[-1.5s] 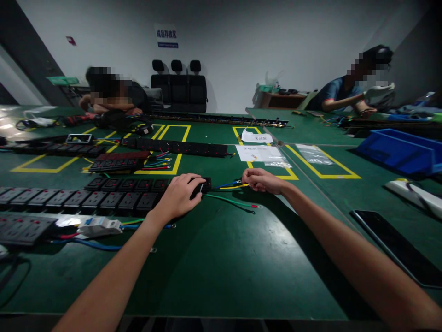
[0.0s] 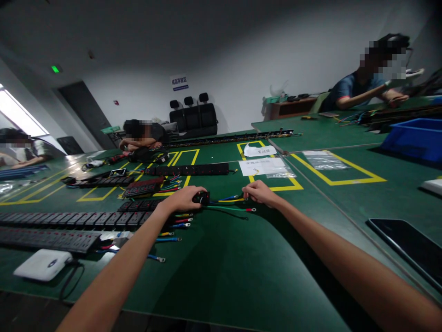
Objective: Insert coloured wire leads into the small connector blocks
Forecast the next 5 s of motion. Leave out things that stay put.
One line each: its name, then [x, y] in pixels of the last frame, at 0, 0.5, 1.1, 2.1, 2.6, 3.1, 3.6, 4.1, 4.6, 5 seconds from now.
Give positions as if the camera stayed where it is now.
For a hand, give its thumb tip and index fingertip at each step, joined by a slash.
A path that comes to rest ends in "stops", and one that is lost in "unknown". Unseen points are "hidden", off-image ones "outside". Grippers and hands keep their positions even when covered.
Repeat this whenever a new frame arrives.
long black socket strip with coloured leads: [162, 202] [147, 200] [146, 201] [118, 204] stops
short black socket block with coloured leads: [144, 184] [144, 184] [144, 184] [133, 186] [142, 181] [154, 174] [172, 164] [203, 206] stops
left hand: [200, 205]/[208, 193] [183, 199]/[189, 188] [181, 202]/[189, 188] [140, 193]/[143, 189] unknown
right hand: [242, 190]/[246, 198] [241, 189]/[242, 194] [241, 190]/[242, 194] [241, 191]/[242, 195] [240, 189]/[242, 196] [240, 189]/[243, 196] [245, 181]/[246, 186] [254, 175]/[251, 178] [270, 186]/[267, 188] [271, 189]/[270, 191]

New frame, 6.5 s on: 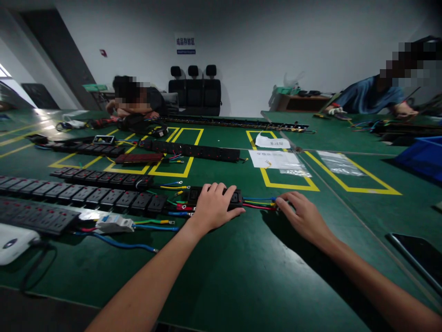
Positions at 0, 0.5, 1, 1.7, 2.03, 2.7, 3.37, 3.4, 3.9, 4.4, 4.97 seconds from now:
right hand: [277, 200]/[276, 203] [279, 198]/[283, 212] [287, 189]/[284, 209] [282, 194]/[284, 210] [284, 199]/[278, 206] [285, 193]/[279, 198] [273, 233]/[258, 194] [273, 233]/[258, 194] [284, 198]/[277, 191] [283, 197]/[276, 193] [282, 197]/[273, 194]

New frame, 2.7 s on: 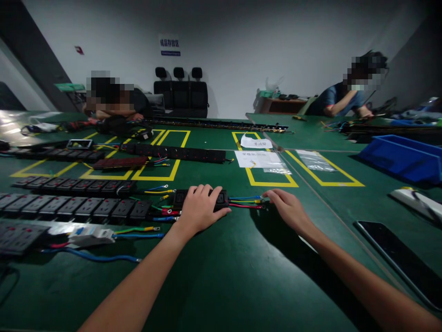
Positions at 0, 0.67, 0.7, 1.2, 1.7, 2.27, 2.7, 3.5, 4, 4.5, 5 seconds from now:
right hand: [267, 191]/[263, 197] [256, 231]/[243, 194] [256, 231]/[243, 194] [266, 196]/[261, 190] [265, 195]/[260, 192] [265, 195]/[257, 193] [266, 194]/[261, 196] [267, 192]/[263, 198] [253, 215]/[245, 193] [266, 195]/[261, 194] [267, 193]/[267, 201]

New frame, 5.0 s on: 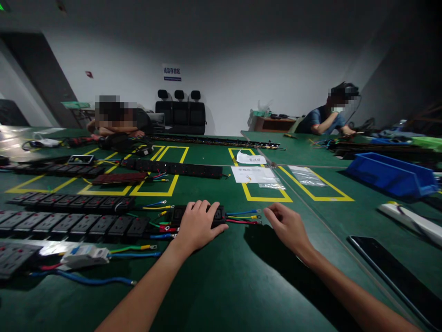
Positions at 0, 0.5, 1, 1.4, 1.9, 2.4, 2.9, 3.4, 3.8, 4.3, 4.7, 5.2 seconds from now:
right hand: [264, 209]/[265, 217] [260, 212]/[265, 227] [263, 210]/[267, 223] [262, 212]/[259, 212] [255, 220]/[253, 200] [263, 211]/[264, 220] [261, 213]/[262, 221] stops

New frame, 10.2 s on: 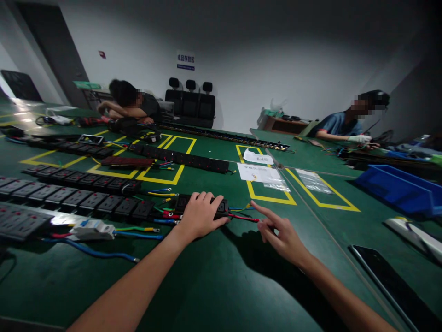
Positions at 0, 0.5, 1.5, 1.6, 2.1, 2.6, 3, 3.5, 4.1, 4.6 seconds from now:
right hand: [258, 224]/[249, 202] [258, 221]/[251, 203] [260, 218]/[255, 199] [258, 219]/[253, 199] [258, 219]/[254, 200] [266, 213]/[259, 211] [264, 218]/[259, 219] stops

